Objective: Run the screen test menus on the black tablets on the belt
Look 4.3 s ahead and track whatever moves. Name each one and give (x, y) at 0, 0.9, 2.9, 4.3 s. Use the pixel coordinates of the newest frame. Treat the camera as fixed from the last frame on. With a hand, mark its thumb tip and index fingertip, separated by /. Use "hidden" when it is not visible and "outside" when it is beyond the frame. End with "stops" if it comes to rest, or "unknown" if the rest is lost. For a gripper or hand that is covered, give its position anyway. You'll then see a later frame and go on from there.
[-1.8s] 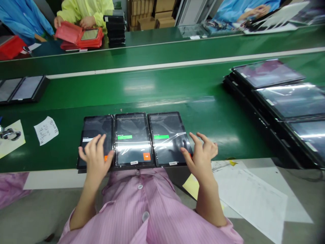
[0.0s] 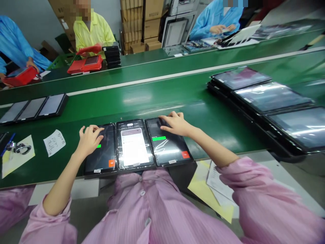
right hand: (160, 129)/(158, 120) (162, 123)/(160, 118) (176, 105)/(169, 116) (177, 125)/(179, 116)

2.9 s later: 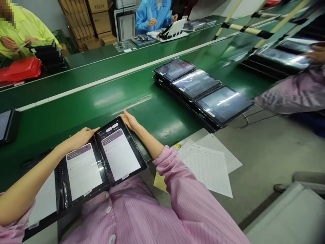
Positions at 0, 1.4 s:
right hand: (121, 108)/(120, 120) (124, 130)/(125, 119)

